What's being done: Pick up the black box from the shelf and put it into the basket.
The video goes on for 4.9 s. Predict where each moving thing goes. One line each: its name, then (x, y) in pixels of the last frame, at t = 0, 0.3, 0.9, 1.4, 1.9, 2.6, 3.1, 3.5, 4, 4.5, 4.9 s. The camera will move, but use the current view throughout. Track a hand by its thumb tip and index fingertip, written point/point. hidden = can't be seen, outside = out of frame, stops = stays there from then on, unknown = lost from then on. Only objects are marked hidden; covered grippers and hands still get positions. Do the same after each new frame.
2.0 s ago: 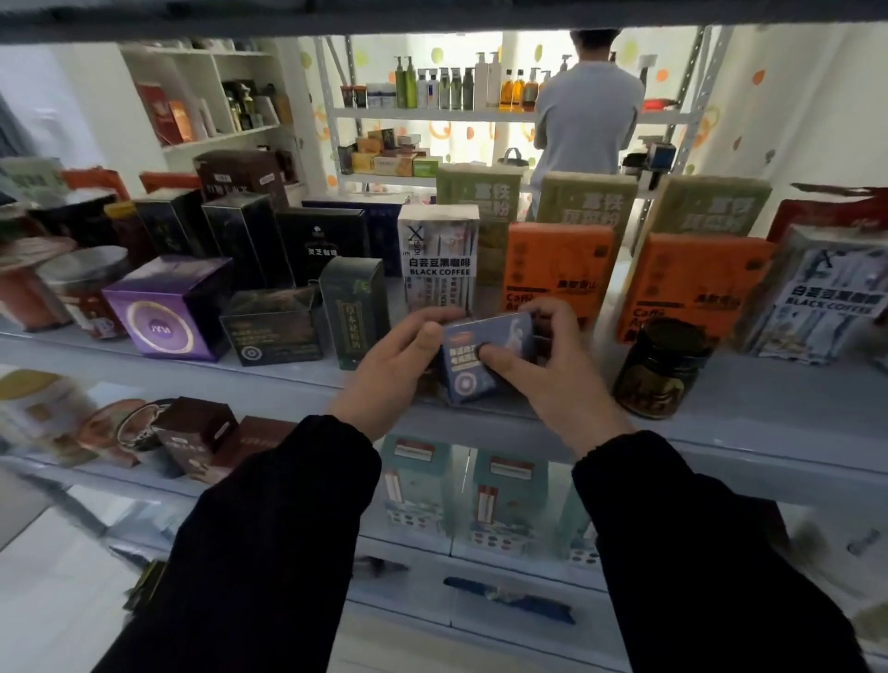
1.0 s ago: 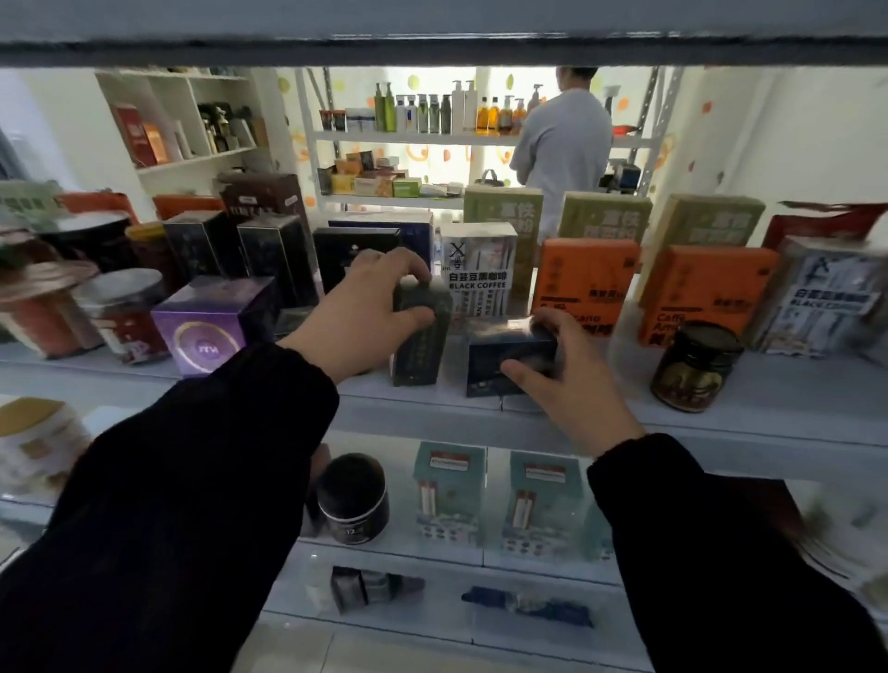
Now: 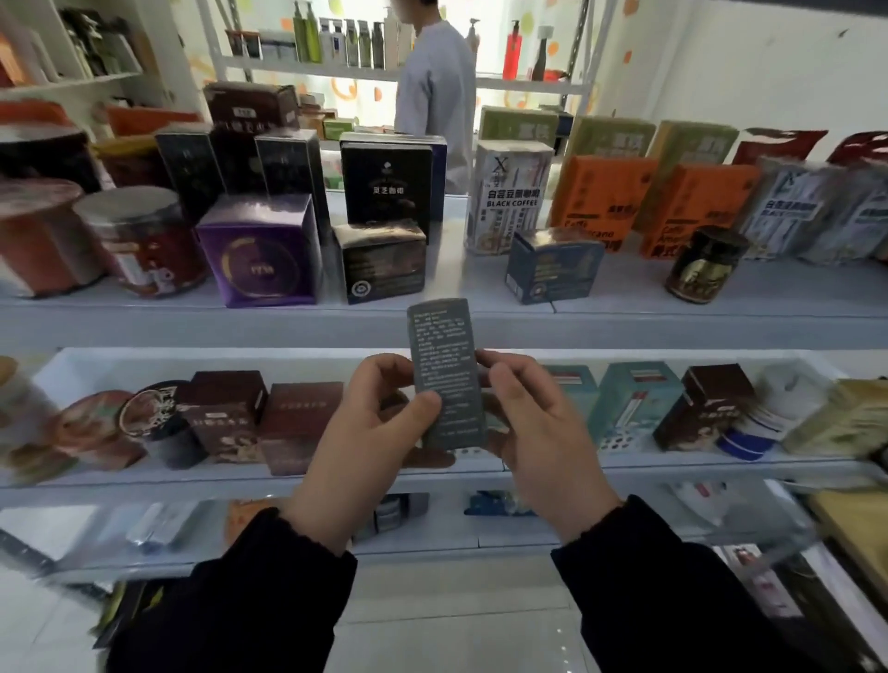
tall dark green box: (445, 373) (438, 388) (436, 402) (417, 409) (428, 382) (473, 238) stops
small black box: (380, 261) (380, 261) (380, 261) (380, 261) (380, 261) (380, 261) (414, 255) (388, 287) (408, 380) (462, 405) (500, 452)
left hand: (434, 387)/(426, 374) (404, 396)/(405, 392) (405, 413)/(412, 400) (409, 421)/(412, 394) (400, 399)/(408, 346) (397, 251)/(406, 225) (392, 256)/(424, 221) (370, 270)/(363, 227) (377, 399)/(375, 352) (442, 414)/(433, 387) (480, 457)/(474, 443)
right hand: (491, 369)/(473, 364) (460, 395)/(464, 377) (441, 413)/(456, 382) (442, 407)/(444, 378) (434, 395)/(465, 324) (460, 245)/(457, 187) (463, 243)/(456, 180) (407, 298)/(410, 242) (435, 403)/(449, 342) (524, 381)/(491, 364) (534, 433)/(510, 398)

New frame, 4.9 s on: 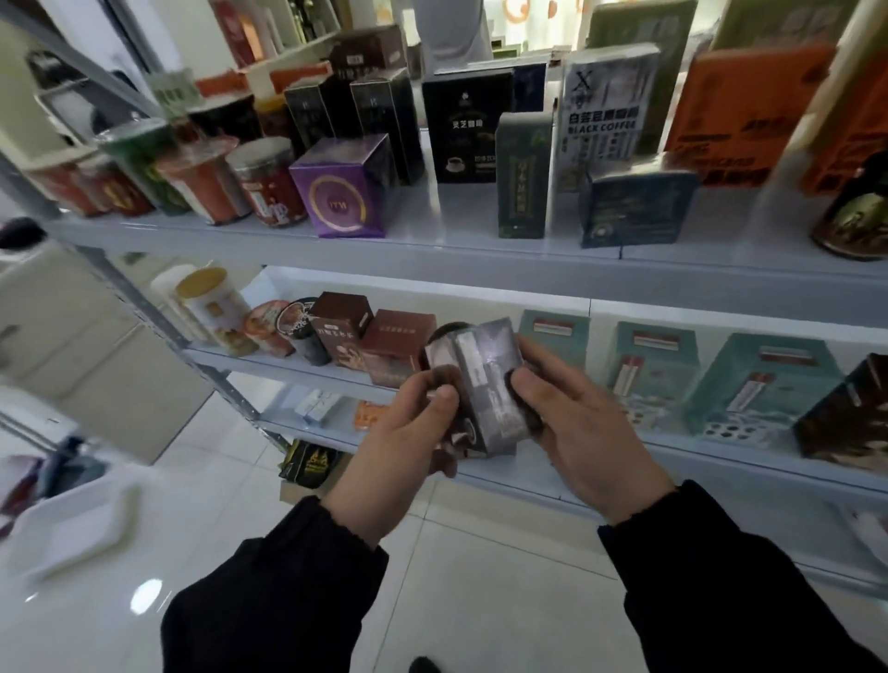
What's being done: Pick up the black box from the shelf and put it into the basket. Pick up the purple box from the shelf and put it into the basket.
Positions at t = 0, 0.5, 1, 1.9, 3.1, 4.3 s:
small black box: (480, 387) (506, 414) (402, 387) (307, 383) (412, 205) (415, 200)
shiny purple box: (344, 186) (344, 186) (344, 186) (344, 186) (351, 181) (252, 297)
left hand: (459, 387)/(471, 376) (485, 428)/(503, 385) (349, 384)/(356, 372) (264, 384)/(297, 365) (371, 203)/(344, 154) (209, 294)/(231, 261)
right hand: (513, 375)/(496, 337) (553, 398)/(542, 364) (416, 377)/(441, 350) (275, 382)/(333, 353) (418, 213)/(419, 183) (226, 304)/(272, 288)

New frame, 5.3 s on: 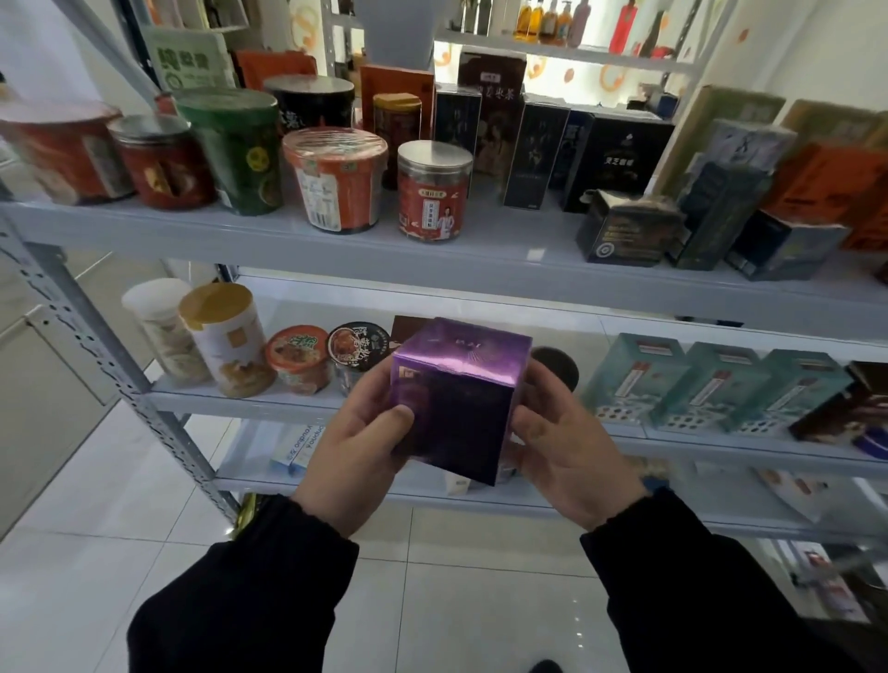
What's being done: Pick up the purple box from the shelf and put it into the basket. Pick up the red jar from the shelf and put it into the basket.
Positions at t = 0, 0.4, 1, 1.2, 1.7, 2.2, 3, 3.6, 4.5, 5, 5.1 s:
shiny purple box: (459, 398) (473, 395) (465, 404) (464, 401) (454, 399) (444, 395) (505, 356) (514, 206) (531, 193) (529, 202) (529, 202)
red-labelled jar: (433, 191) (433, 191) (433, 191) (433, 191) (433, 191) (433, 191) (433, 191) (433, 191) (434, 201) (418, 306) (423, 318)
clear plastic jar lid: (434, 155) (434, 155) (434, 155) (434, 155) (434, 155) (434, 155) (434, 155) (434, 155) (434, 169) (413, 259) (421, 269)
left hand: (421, 420)/(433, 357) (404, 395)/(409, 364) (406, 382)/(438, 393) (413, 402)/(437, 385) (395, 389)/(432, 389) (391, 401)/(422, 404) (462, 370)/(454, 306) (447, 225)/(427, 152) (452, 233)/(413, 163) (392, 307)/(387, 277) (379, 313)/(393, 284)
right hand: (491, 412)/(487, 357) (531, 384)/(509, 368) (518, 392)/(498, 383) (525, 391)/(505, 381) (501, 407)/(493, 379) (489, 416)/(502, 363) (489, 363)/(526, 303) (500, 217)/(534, 167) (509, 232)/(516, 189) (423, 348)/(459, 271) (442, 344)/(458, 284)

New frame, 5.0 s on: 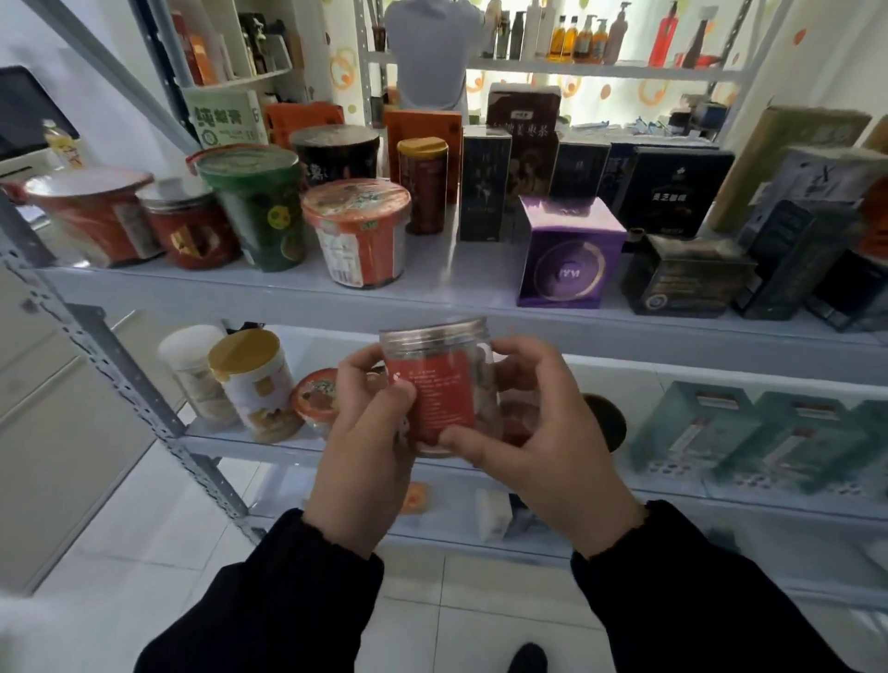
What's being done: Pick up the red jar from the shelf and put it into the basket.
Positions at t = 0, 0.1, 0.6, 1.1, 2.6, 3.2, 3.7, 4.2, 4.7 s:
red-labelled jar: (440, 384) (446, 398) (466, 469) (500, 469) (453, 511) (467, 522) (466, 554) (480, 547) (495, 538)
clear plastic jar lid: (434, 334) (443, 345) (467, 414) (553, 453) (536, 492) (560, 469) (511, 524) (522, 511) (543, 517)
left hand: (411, 387)/(407, 346) (397, 391)/(412, 359) (441, 470)/(432, 440) (495, 539)/(453, 416) (383, 468)/(452, 521) (406, 494)/(486, 560) (416, 501)/(492, 597) (450, 521)/(469, 557) (449, 498)/(482, 501)
right hand: (444, 444)/(487, 347) (467, 435)/(485, 362) (474, 447)/(493, 378) (543, 467)/(500, 448) (519, 458)/(515, 432) (576, 472)/(542, 425) (495, 537)/(490, 479) (507, 507)/(501, 468) (534, 496)/(526, 462)

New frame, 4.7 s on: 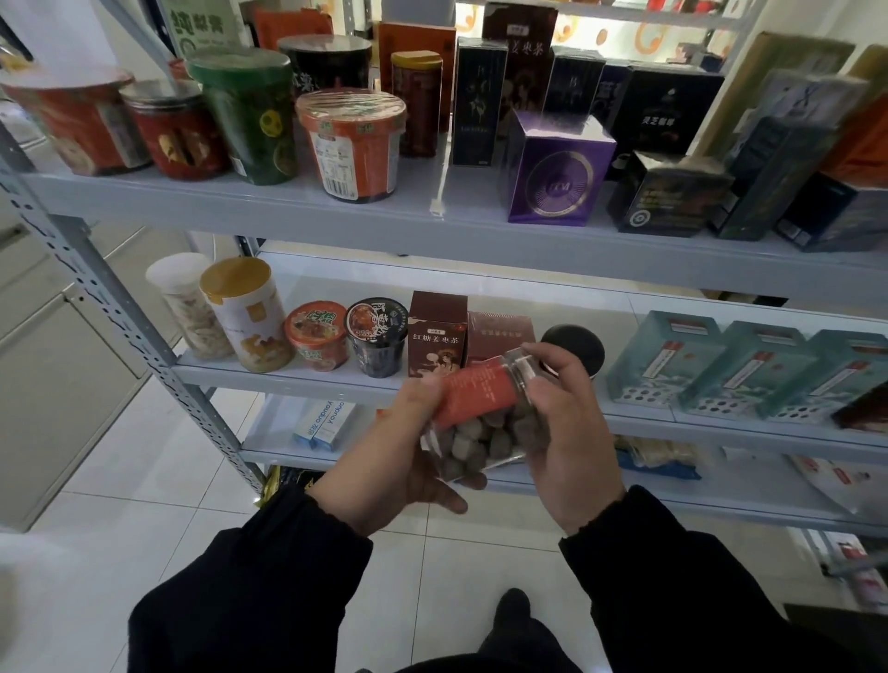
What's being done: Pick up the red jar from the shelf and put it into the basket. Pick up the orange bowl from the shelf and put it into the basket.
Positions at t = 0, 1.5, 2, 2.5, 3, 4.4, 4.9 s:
red-labelled jar: (484, 413) (463, 262) (434, 149) (441, 155) (449, 151) stops
clear plastic jar lid: (529, 391) (473, 212) (442, 108) (445, 117) (452, 114) stops
orange noodle bowl: (352, 143) (352, 143) (352, 143) (359, 143) (332, 133) (440, 287) (458, 283)
left hand: (444, 374)/(472, 391) (448, 285)/(430, 233) (372, 194)/(313, 91) (376, 185)/(335, 115) (353, 173)/(293, 84) (394, 286)/(391, 276) (417, 284)/(409, 278)
right hand: (520, 375)/(515, 348) (509, 233)/(482, 205) (427, 151)/(447, 114) (418, 164)/(441, 126) (416, 174)/(425, 91) (511, 280)/(489, 267) (529, 283)/(493, 271)

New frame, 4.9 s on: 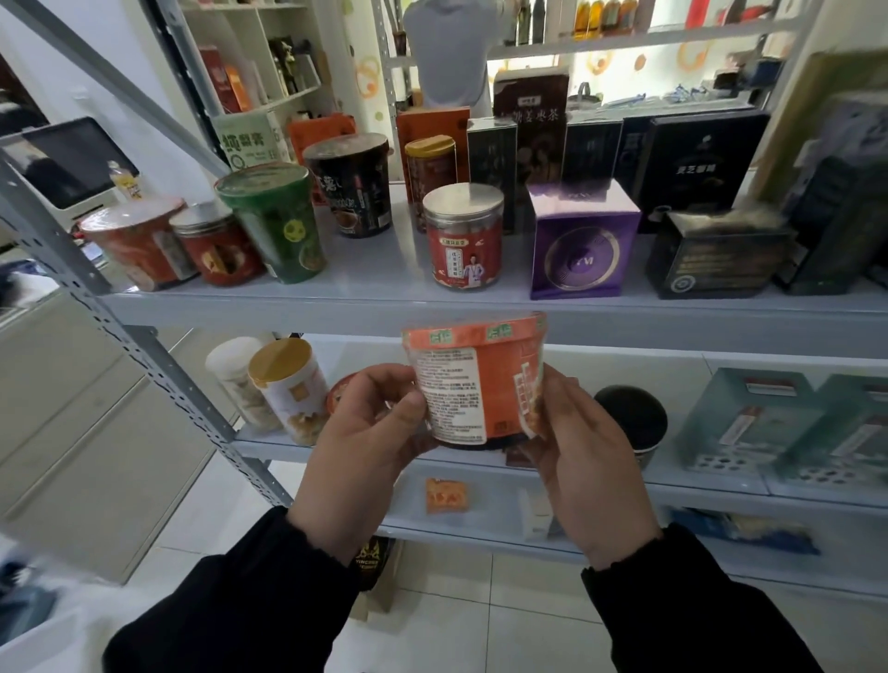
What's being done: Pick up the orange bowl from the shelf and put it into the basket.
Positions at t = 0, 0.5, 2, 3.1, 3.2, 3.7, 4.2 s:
orange noodle bowl: (476, 380) (465, 375) (348, 232) (368, 235) stops
green noodle cup: (275, 222) (275, 222) (286, 215) (296, 323) (307, 345) (314, 399) (270, 399)
left hand: (427, 391)/(422, 381) (425, 425)/(402, 388) (278, 214)/(262, 185) (243, 311)/(200, 278) (265, 356)/(232, 327) (248, 411)/(258, 389) (219, 413)/(236, 393)
right hand: (550, 383)/(513, 364) (498, 431)/(492, 371) (316, 259)/(345, 215) (288, 343)/(316, 298) (308, 361)/(319, 321) (341, 406)/(342, 379) (269, 420)/(284, 376)

